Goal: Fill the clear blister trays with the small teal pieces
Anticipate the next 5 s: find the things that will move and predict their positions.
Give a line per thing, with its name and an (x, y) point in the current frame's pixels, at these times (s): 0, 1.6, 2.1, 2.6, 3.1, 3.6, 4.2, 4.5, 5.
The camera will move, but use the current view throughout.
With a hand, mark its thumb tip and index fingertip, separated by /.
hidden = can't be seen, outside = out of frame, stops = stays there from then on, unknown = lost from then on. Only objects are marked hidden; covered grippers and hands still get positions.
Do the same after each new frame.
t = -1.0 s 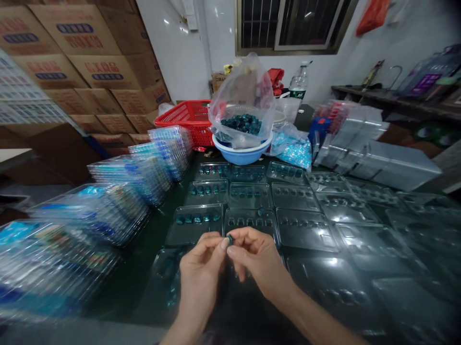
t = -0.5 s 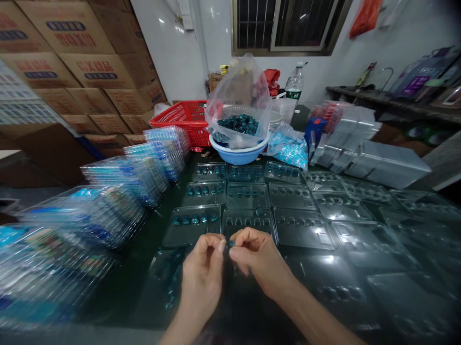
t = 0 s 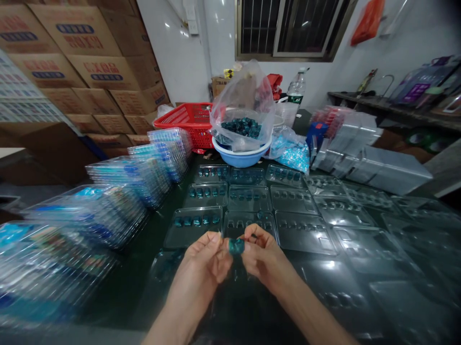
small teal piece: (236, 246) (301, 180) (294, 74) hidden hidden hidden hidden hidden hidden
right hand: (245, 246)/(249, 241) (308, 181)/(301, 182) (299, 66)/(301, 66) (247, 190)/(249, 196) (190, 258)/(189, 253) (195, 255)/(194, 256) (209, 237)/(210, 243) (209, 242)/(212, 246) (212, 241)/(214, 240)

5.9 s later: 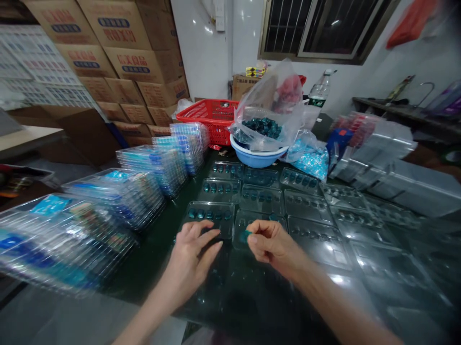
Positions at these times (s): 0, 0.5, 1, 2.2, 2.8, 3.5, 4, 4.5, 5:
small teal piece: (246, 236) (236, 241) (236, 244) (277, 195) stops
small teal piece: (272, 217) (272, 217) (272, 217) (272, 217) (270, 216) (270, 232) (269, 252) (243, 223) hidden
left hand: (221, 246)/(226, 239) (232, 237)/(237, 241) (233, 238)/(229, 233) (181, 229)/(177, 221) (211, 239)/(208, 230) (245, 243)/(248, 249) (269, 252)/(272, 261) (188, 244)/(186, 233) (201, 250)/(205, 251)
right hand: (249, 238)/(253, 240) (241, 242)/(243, 249) (243, 246)/(246, 253) (277, 196)/(275, 195) (277, 214)/(270, 212) (253, 252)/(241, 245) (272, 261)/(271, 254) (243, 222)/(245, 221) (241, 225)/(236, 214)

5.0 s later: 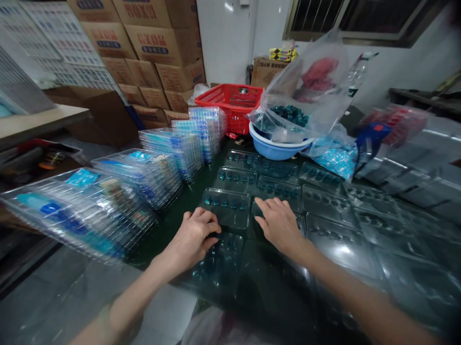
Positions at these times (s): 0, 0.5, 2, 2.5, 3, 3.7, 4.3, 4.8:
small teal piece: hidden (231, 227) (261, 236) (271, 238) (283, 241) (278, 248) (277, 247) (270, 239)
left hand: (218, 236)/(222, 238) (240, 232)/(241, 220) (266, 241)/(261, 237) (282, 244)/(270, 248) (294, 250)/(288, 255) (277, 251)/(280, 257) (279, 239)/(278, 247) (271, 237)/(269, 228)
right hand: (258, 216)/(254, 205) (240, 225)/(240, 229) (273, 233)/(274, 236) (284, 234)/(289, 239) (303, 234)/(303, 236) (293, 249)/(282, 250) (287, 259)/(285, 249) (279, 242)/(278, 237)

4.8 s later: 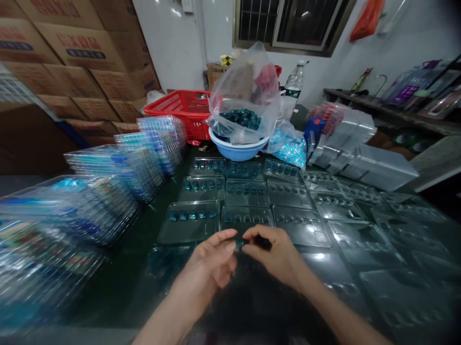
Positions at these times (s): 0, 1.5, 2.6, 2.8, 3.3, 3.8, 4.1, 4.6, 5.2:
small teal piece: (240, 243) (239, 219) stops
small teal piece: hidden (246, 236) (246, 261) (245, 254) (250, 247) (250, 220) stops
small teal piece: hidden hidden hidden hidden hidden hidden hidden (208, 255) (226, 256)
left hand: (235, 243)/(236, 233) (245, 240)/(247, 241) (244, 251)/(244, 261) (241, 247)/(244, 253) (245, 246)/(248, 254) (171, 247)/(171, 237) (195, 254)/(200, 248) (206, 244)/(208, 257) (228, 256)/(234, 259)
right hand: (246, 244)/(244, 240) (256, 229)/(241, 226) (255, 259)/(257, 262) (254, 262)/(252, 254) (255, 249)/(252, 246) (252, 220)/(253, 224) (253, 221)/(250, 211) (215, 264)/(206, 253) (233, 261)/(223, 255)

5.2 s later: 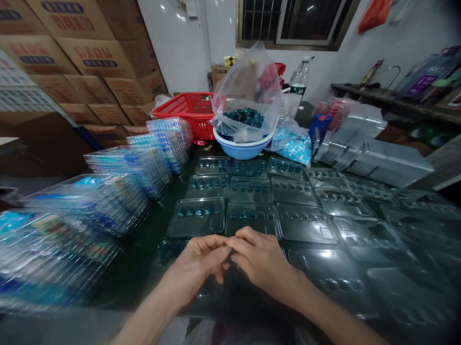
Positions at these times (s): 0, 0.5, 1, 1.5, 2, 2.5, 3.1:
small teal piece: (229, 248) (233, 248) (242, 240) (241, 238) (240, 241) (244, 254) (263, 213)
left hand: (231, 247)/(237, 250) (224, 265)/(228, 253) (230, 248)/(234, 242) (238, 252)/(236, 241) (238, 250)/(242, 241) (239, 259)/(238, 253) (171, 231)/(171, 223)
right hand: (236, 253)/(226, 247) (248, 252)/(241, 253) (249, 240)/(240, 233) (249, 240)/(237, 233) (246, 243)/(239, 236) (251, 267)/(242, 254) (264, 212)/(262, 211)

